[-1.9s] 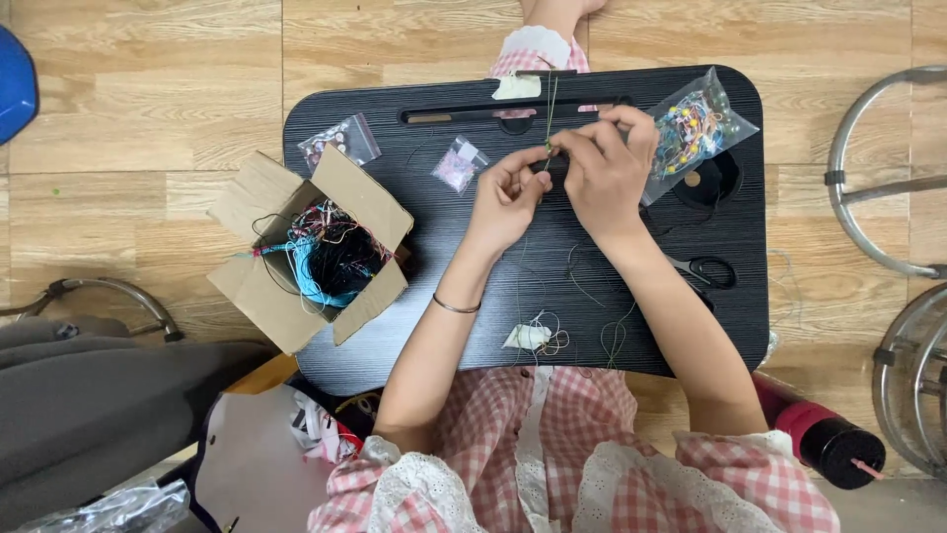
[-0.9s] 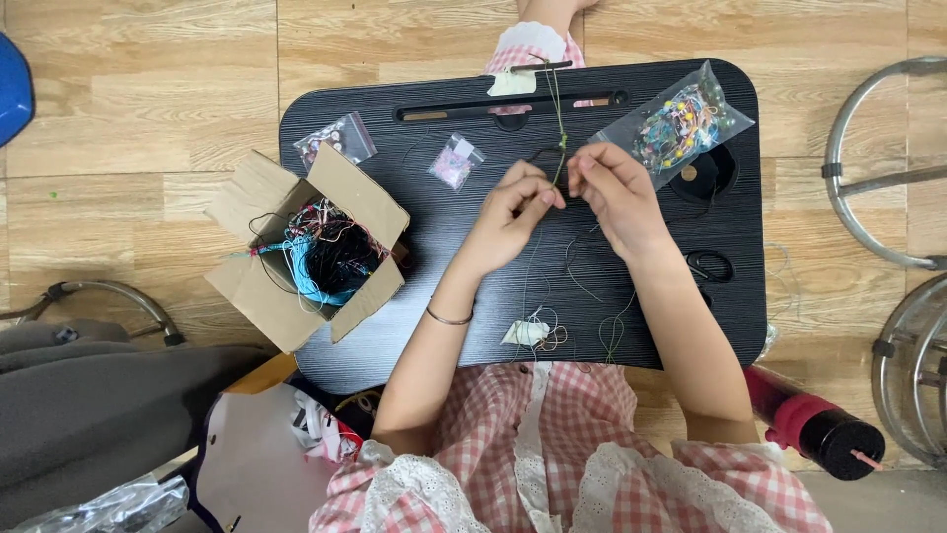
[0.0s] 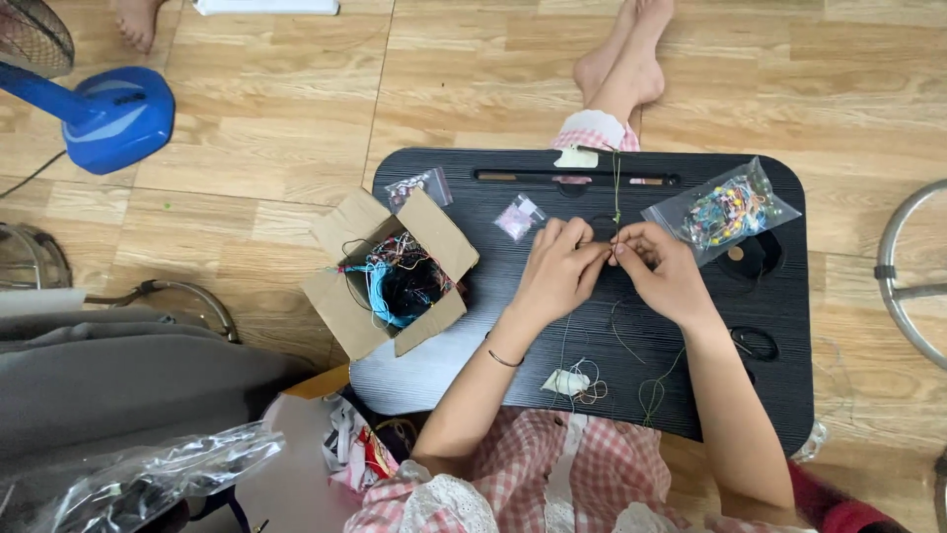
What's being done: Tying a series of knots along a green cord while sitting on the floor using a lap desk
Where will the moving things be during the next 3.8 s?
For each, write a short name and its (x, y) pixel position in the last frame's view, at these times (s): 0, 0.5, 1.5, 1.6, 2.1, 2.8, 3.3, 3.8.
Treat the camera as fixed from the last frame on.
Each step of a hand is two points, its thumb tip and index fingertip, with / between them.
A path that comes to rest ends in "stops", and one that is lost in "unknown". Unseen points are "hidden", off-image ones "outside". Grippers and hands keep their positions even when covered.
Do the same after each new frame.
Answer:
green cord: (616, 234) (617, 235) (608, 234) (607, 233) (601, 228) stops
dark brown cord: (616, 249) (626, 245) (634, 253) (635, 255) (604, 238) (599, 236) stops
left hand: (605, 253)/(603, 258) (600, 250)/(603, 252) (603, 255)/(609, 260) (604, 256)/(611, 262) (599, 253)/(603, 262) (587, 250)/(591, 258) (588, 249)/(598, 229) (593, 232)/(595, 224)
right hand: (617, 244)/(612, 241) (656, 262)/(653, 274) unknown

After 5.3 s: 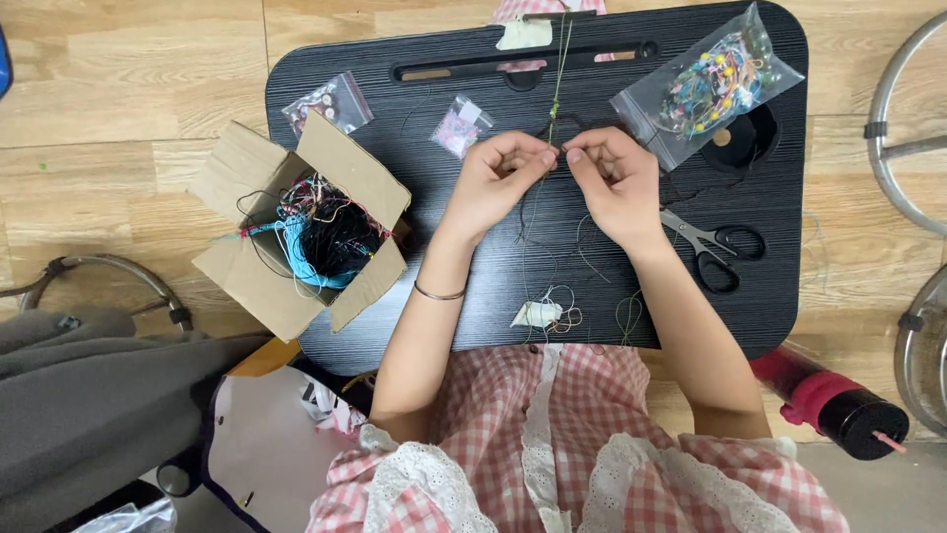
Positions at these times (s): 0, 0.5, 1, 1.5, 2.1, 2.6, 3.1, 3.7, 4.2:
green cord: (550, 136) (551, 135) (554, 136) (557, 138) (563, 131) (563, 125) (568, 132) (557, 137) (569, 137)
dark brown cord: (571, 136) (570, 138) (570, 134) (578, 115) (583, 125) (581, 119) (583, 124) (570, 136) (576, 149)
left hand: (552, 159)/(554, 147) (552, 156)/(559, 151) (553, 158)/(561, 152) (552, 158)/(557, 162) (556, 150)/(556, 115) (558, 137)/(564, 123) (563, 143)/(571, 140) (550, 158)/(543, 176) (568, 163)/(567, 169)
right hand: (575, 149)/(568, 145) (574, 149)/(567, 143) (573, 143)/(568, 140) (590, 91)/(586, 92) (596, 133)/(594, 134) (600, 127)/(588, 116) (617, 103)/(584, 115) (575, 133)/(567, 137) (584, 142)/(567, 141)

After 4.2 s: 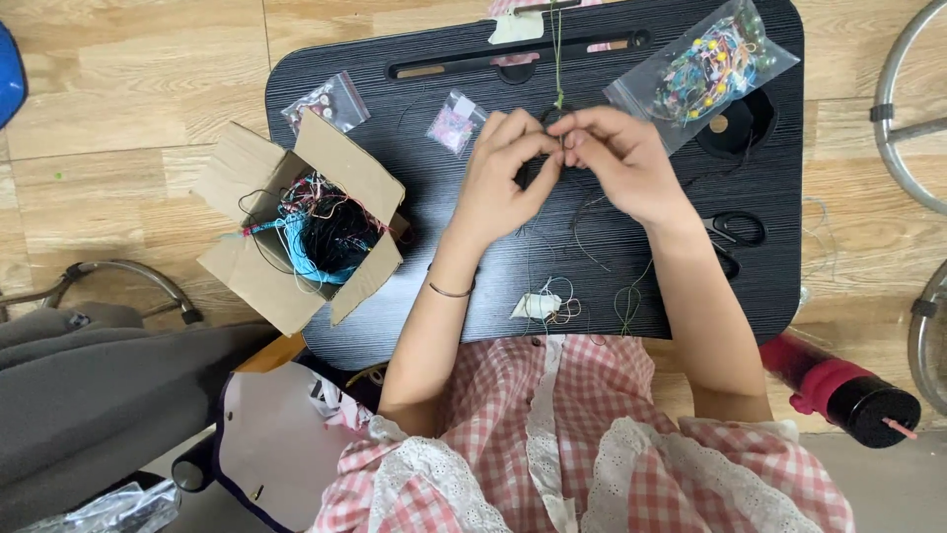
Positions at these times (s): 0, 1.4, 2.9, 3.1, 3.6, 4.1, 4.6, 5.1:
dark brown cord: (568, 139) (599, 160) (569, 133) (570, 131) (569, 129) (560, 125) (570, 102) (571, 87)
left hand: (560, 153)/(559, 159) (558, 153)/(558, 162) (553, 186)/(564, 191) (550, 181)/(565, 173) (554, 143)/(558, 130) (548, 137)/(551, 124) (545, 138)/(553, 116) (546, 136)/(564, 115)
right hand: (576, 131)/(559, 131) (710, 234)/(690, 177) (559, 145)/(550, 158) (561, 146)/(557, 153) (556, 148)/(551, 149) (568, 130)/(563, 124) (578, 87)/(574, 85) (585, 62)/(582, 70)

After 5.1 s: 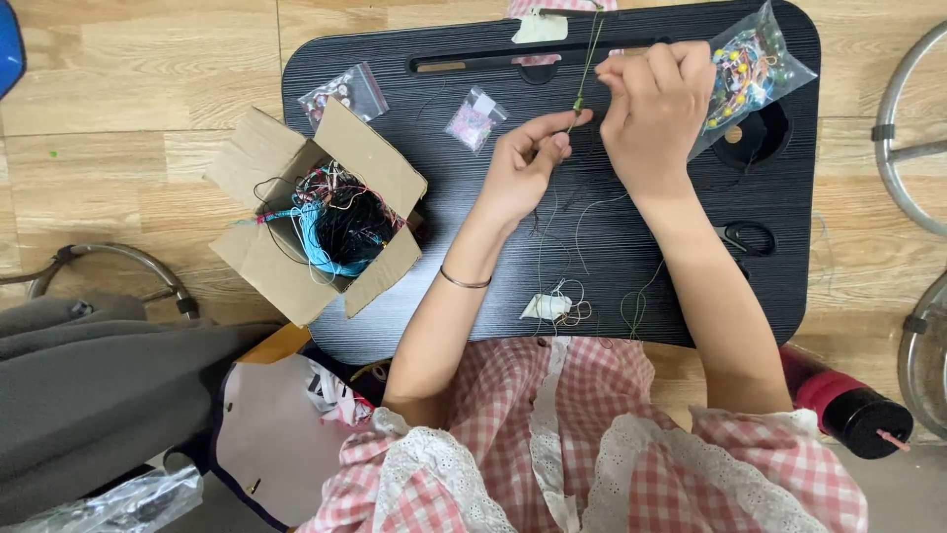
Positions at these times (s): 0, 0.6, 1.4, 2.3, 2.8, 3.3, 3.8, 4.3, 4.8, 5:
green cord: (573, 124) (579, 130) (591, 137) (588, 124) (586, 130) (581, 126) (594, 134) (589, 133) (579, 147) (579, 150)
dark brown cord: (595, 86) (605, 115) (608, 142) (594, 145) (586, 145) (586, 144) (609, 149) (631, 165) (643, 168) (622, 140)
left hand: (564, 133)/(583, 114) (574, 143)/(590, 141) (591, 174)/(599, 187) (586, 157)/(594, 167) (592, 180)/(597, 193) (578, 167)/(567, 172) (581, 160)/(584, 164) (574, 156)/(579, 156) (586, 187)/(589, 195) (585, 210)/(587, 216)
right hand: (612, 61)/(606, 70) (623, 85)/(618, 87) (627, 134)/(614, 155) (632, 129)/(592, 130) (588, 145)/(573, 138) (589, 153)/(573, 142) (623, 148)/(624, 172) (790, 301)/(791, 302) (815, 422)/(724, 382) (631, 174)/(620, 151)

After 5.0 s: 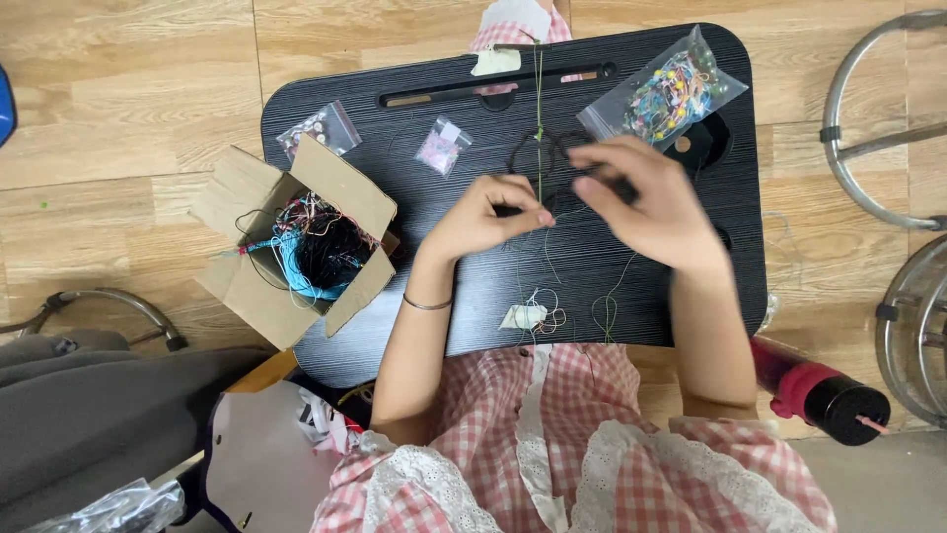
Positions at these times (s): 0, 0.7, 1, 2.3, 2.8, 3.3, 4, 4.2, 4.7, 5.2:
green cord: (540, 166) (537, 150) (534, 151) (529, 148) (530, 148) (532, 147) (529, 148) (526, 150) (532, 157) (542, 155)
dark brown cord: (577, 154) (550, 152) (548, 147) (554, 144) (553, 148) (547, 154) (544, 156) (543, 157) (545, 159) (553, 159)
left hand: (551, 220)/(552, 225) (549, 185)/(544, 161) (534, 180)/(535, 150) (518, 166)/(534, 148) (531, 169)/(543, 153) (532, 168)/(538, 151) (533, 170)/(534, 161) (524, 172)/(526, 175) (533, 180)/(533, 195) (544, 186)/(542, 192)
right hand: (585, 184)/(574, 164) (544, 162)/(541, 166) (550, 152)/(542, 147) (570, 142)/(560, 142) (563, 151)/(554, 152) (553, 158)/(548, 158) (545, 164)/(543, 160) (544, 166)/(542, 162) (548, 163)/(545, 163) (553, 166)/(553, 170)

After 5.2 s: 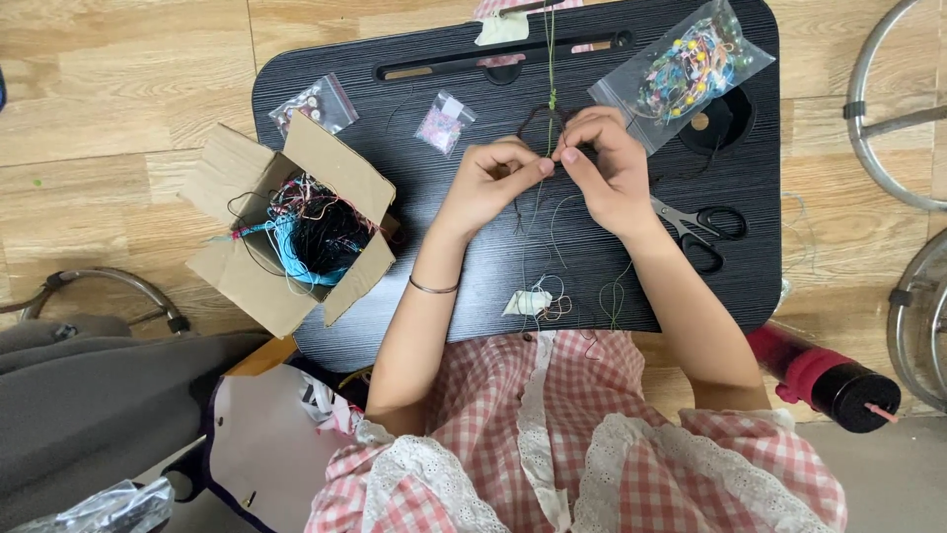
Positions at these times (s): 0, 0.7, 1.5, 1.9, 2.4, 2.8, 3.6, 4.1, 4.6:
left hand: (552, 169)/(550, 174) (552, 172)/(551, 176) (542, 167)/(539, 160) stops
right hand: (562, 147)/(562, 151) (567, 137)/(563, 136) (560, 127)/(542, 133) (538, 139)/(537, 140) stops

